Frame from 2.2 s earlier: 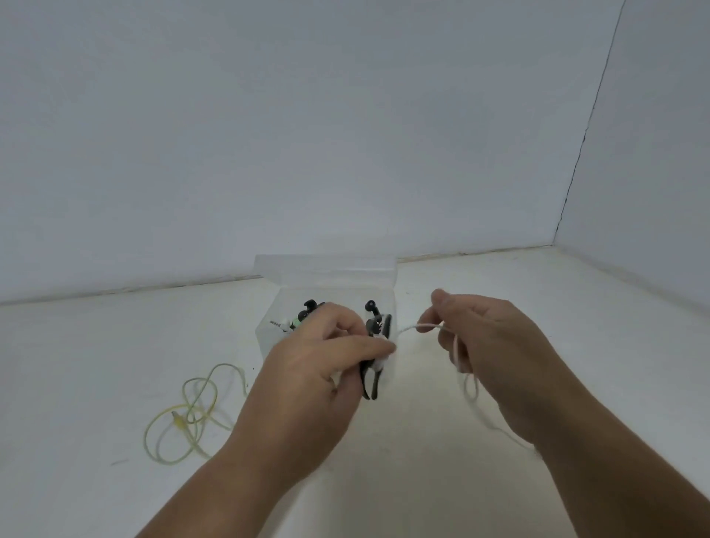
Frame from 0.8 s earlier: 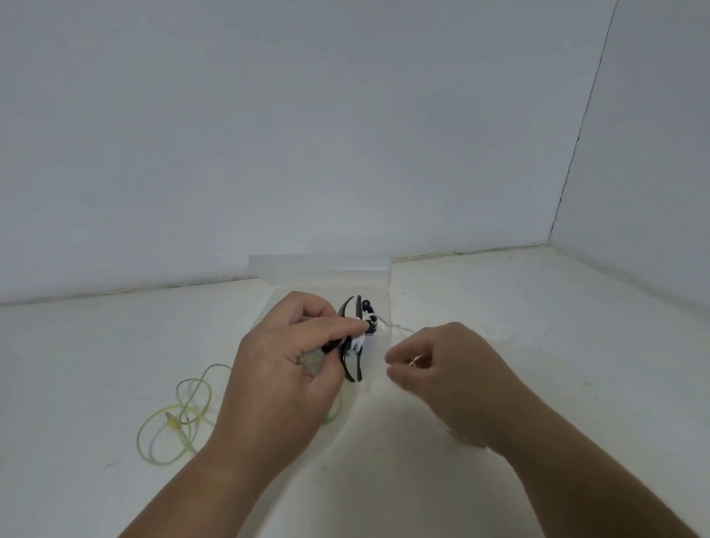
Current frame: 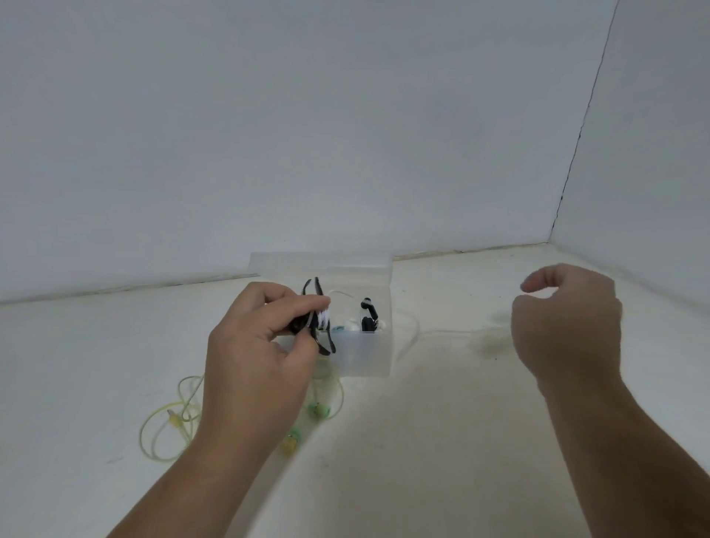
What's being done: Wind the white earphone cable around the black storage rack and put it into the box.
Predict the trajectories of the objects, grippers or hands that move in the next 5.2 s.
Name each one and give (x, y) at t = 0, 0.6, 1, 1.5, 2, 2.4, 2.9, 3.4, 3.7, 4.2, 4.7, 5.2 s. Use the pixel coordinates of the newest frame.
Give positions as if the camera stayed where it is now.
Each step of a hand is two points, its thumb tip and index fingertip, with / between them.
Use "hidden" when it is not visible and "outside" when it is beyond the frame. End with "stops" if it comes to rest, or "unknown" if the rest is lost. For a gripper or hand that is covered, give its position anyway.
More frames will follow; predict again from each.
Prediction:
black storage rack: (317, 318) (278, 259) (162, 216) (244, 247) (338, 352) (370, 347) (376, 349) (338, 320) (339, 326) (366, 350) (381, 363) (383, 357)
white earphone cable: (344, 305) (350, 277) (306, 222) (272, 247) (349, 349) (380, 338) (386, 349) (342, 318) (346, 322) (374, 344) (393, 360) (394, 355)
left hand: (311, 328)/(333, 302) (273, 275)/(297, 233) (144, 225)/(179, 195) (224, 274)/(274, 213) (327, 369)/(370, 325) (370, 358)/(382, 313) (372, 363)/(384, 319) (337, 336)/(330, 302) (340, 333)/(339, 299) (360, 353)/(375, 318) (378, 370)/(381, 331) (372, 362)/(370, 328)
right hand: (529, 308)/(515, 289) (396, 329)/(404, 345) (443, 258)/(439, 295) (534, 171)/(510, 100) (406, 302)/(396, 319) (402, 292)/(398, 301) (406, 308)/(406, 324) (341, 373)/(338, 398) (362, 351)/(373, 388) (393, 313)/(392, 342) (412, 294)/(413, 328) (397, 337)/(408, 373)

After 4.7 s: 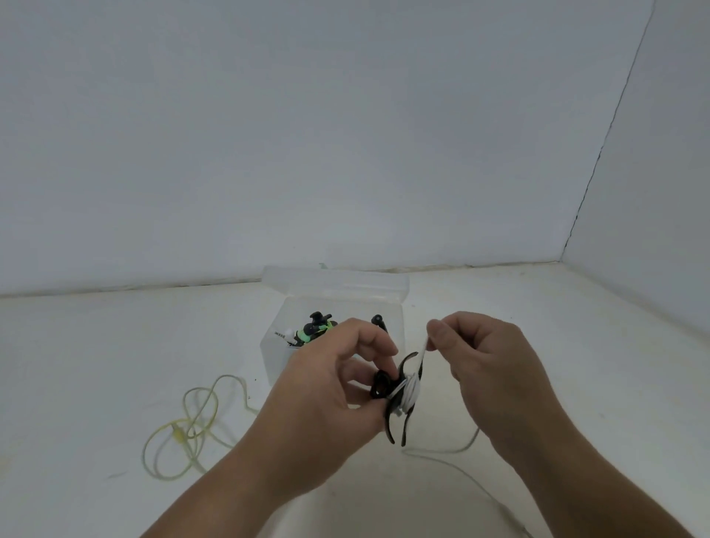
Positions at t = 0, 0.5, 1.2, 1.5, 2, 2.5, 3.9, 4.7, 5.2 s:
black storage rack: (398, 395) (401, 388) (360, 344) (367, 369) (396, 388) (371, 348) (405, 402) (363, 357) (393, 398)
white earphone cable: (409, 390) (410, 384) (365, 337) (379, 360) (407, 383) (379, 343) (416, 399) (370, 351) (404, 397)
left hand: (394, 400)/(400, 362) (388, 392)/(389, 358) (354, 358)/(349, 331) (364, 378)/(380, 353) (382, 388)/(395, 369) (367, 364)/(365, 336) (391, 401)/(408, 384) (353, 365)/(375, 342) (369, 398)/(405, 370)
right hand: (430, 320)/(430, 357) (410, 362)/(422, 402) (371, 388)/(379, 425) (375, 385)/(380, 415) (418, 336)/(427, 358) (385, 376)/(377, 413) (426, 329)/(440, 368) (383, 392)/(385, 425) (416, 335)/(433, 378)

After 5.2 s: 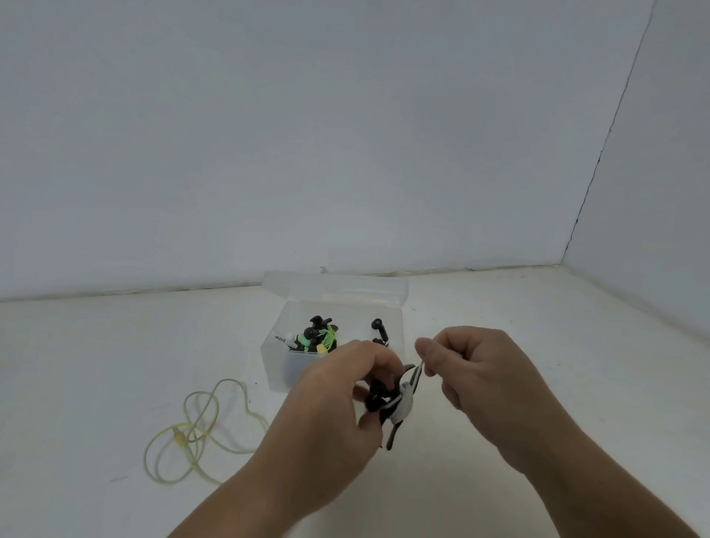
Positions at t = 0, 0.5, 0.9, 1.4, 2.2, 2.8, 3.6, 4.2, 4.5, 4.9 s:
black storage rack: (392, 403) (403, 393) (394, 389) (394, 385) (393, 415) (372, 393) (379, 362) (385, 373) (385, 383) (390, 384)
white earphone cable: (403, 402) (415, 390) (407, 389) (407, 387) (397, 429) (378, 405) (368, 360) (376, 362) (375, 374) (378, 379)
left hand: (368, 402)/(404, 375) (395, 410)/(414, 379) (413, 416)/(410, 364) (413, 421)/(410, 367) (397, 437)/(423, 400) (379, 400)/(390, 371) (392, 381)/(384, 342) (384, 377)/(376, 342) (388, 395)/(390, 350) (398, 384)/(391, 360)
right hand: (415, 340)/(432, 383) (423, 332)/(428, 363) (422, 329)/(424, 365) (420, 332)/(423, 374) (407, 371)/(427, 414) (378, 374)/(387, 384) (383, 367)/(393, 376) (381, 388)/(394, 376) (388, 384)/(406, 384) (396, 380)/(417, 379)

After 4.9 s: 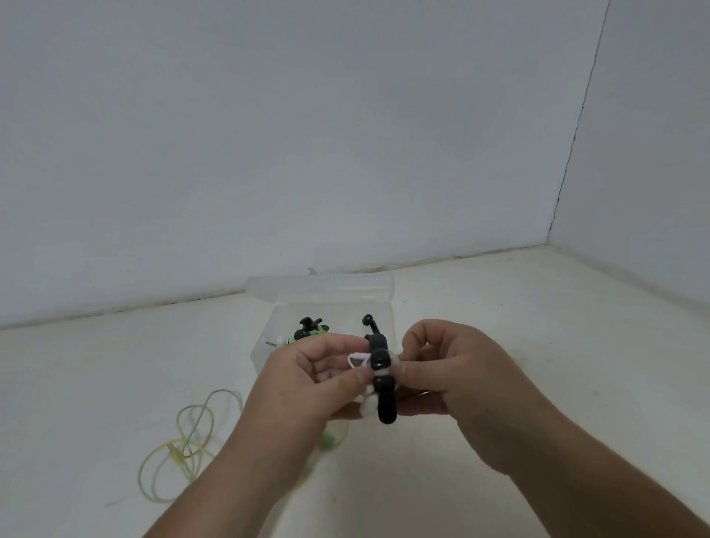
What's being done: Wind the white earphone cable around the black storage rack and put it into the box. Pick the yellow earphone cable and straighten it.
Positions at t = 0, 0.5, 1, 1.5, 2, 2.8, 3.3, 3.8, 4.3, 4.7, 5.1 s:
black storage rack: (383, 378) (322, 333) (347, 326) (330, 335) stops
white earphone cable: (371, 375) (307, 344) (318, 341) (328, 338) stops
yellow earphone cable: (188, 446) (188, 446) (188, 446) (289, 427) (330, 398) (329, 345) (311, 357) (262, 377) (297, 359) (379, 329) (382, 329)
left hand: (390, 378)/(381, 354) (341, 337)/(336, 318) (371, 330)/(357, 342) (293, 399)/(288, 403) (352, 394)/(339, 403) (293, 346)/(297, 371) (220, 306)/(211, 361) (89, 331)/(114, 346) (278, 327)/(300, 354) (310, 373)/(303, 392) (261, 344)/(277, 364)
right hand: (388, 374)/(408, 371) (410, 351)/(413, 368) (412, 360)/(412, 372) (351, 437)/(340, 427) (342, 418)/(338, 371) (440, 323)/(419, 305) (406, 365)/(417, 418) (476, 396)/(446, 413) (361, 415)/(347, 330) (467, 275)/(475, 303) (562, 270)/(547, 274)

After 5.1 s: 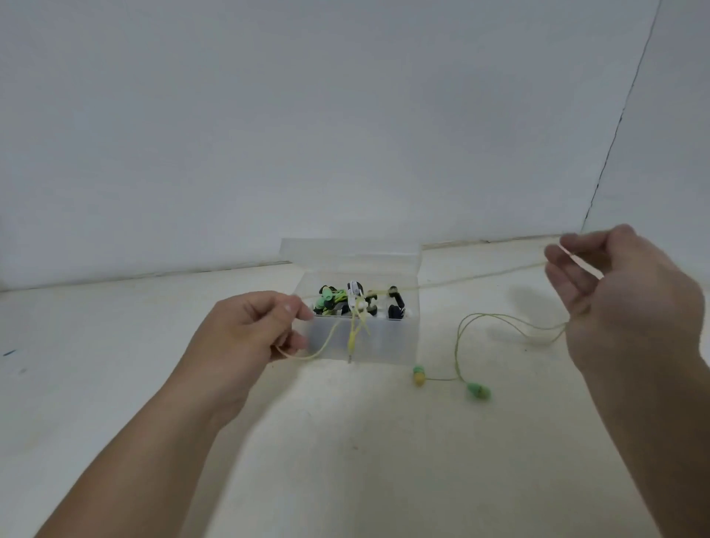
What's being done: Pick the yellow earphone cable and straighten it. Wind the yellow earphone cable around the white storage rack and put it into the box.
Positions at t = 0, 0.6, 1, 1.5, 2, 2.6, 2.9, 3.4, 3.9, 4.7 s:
yellow earphone cable: (410, 287) (415, 288) (445, 276) (460, 357) (392, 359) (380, 373) (387, 373) (394, 379) (406, 420) (394, 415)
white storage rack: (539, 336) (539, 336) (539, 336) (492, 344) (429, 355) (390, 349) (346, 298) (349, 297) (384, 316) (361, 309)
left hand: (292, 301)/(307, 321) (254, 290)/(218, 324) (344, 399)/(332, 405) (314, 315)/(292, 358) (331, 299)/(358, 311) (379, 319)/(382, 332) (318, 286)/(328, 303) (334, 303)/(330, 304) (389, 342)/(374, 315) (350, 303)/(351, 298)
right hand: (598, 242)/(582, 244) (620, 232)/(570, 246) (557, 255)/(533, 277) (513, 308)/(515, 340) (434, 297)/(449, 347) (413, 322)/(439, 371) (411, 321)/(401, 342) (456, 311)/(415, 293) (393, 320)/(406, 354) (409, 353)/(384, 369)

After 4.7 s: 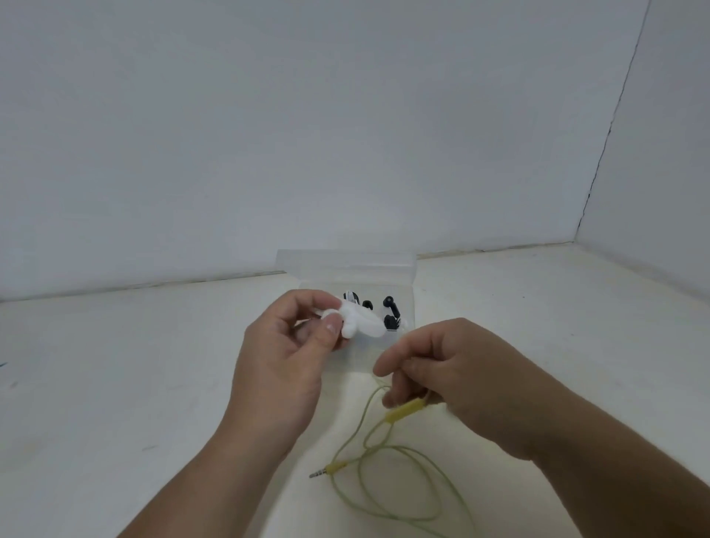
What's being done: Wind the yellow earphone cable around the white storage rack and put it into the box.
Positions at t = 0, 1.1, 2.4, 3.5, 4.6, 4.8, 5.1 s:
yellow earphone cable: (388, 427) (395, 423) (398, 428) (414, 410) (412, 412) (413, 409) (420, 402)
white storage rack: (355, 321) (376, 360) (361, 367) (386, 345) (383, 359) (379, 362) (381, 364)
left hand: (345, 314)/(346, 309) (397, 386)/(394, 356) (364, 362)/(377, 350) (383, 371)/(387, 316) (385, 372)/(384, 353) (384, 373)/(390, 358) (382, 384)/(390, 370)
right hand: (404, 364)/(378, 381) (403, 344)/(413, 350) (350, 369)/(346, 345) (404, 320)/(412, 352) (401, 324)/(400, 368) (404, 317)/(411, 366) (422, 298)/(435, 343)

